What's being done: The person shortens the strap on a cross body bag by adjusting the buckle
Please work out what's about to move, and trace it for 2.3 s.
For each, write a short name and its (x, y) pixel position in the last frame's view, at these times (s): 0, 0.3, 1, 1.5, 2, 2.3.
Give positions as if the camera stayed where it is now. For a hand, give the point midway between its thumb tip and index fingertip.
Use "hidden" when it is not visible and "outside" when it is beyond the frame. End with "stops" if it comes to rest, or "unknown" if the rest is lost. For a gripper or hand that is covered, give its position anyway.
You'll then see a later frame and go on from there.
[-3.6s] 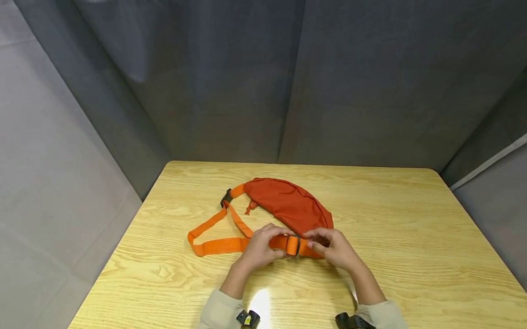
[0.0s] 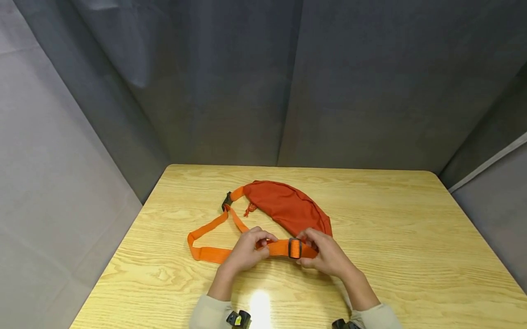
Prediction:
left hand: (279, 243) (287, 243) (286, 242) (284, 241) (281, 237) (260, 217)

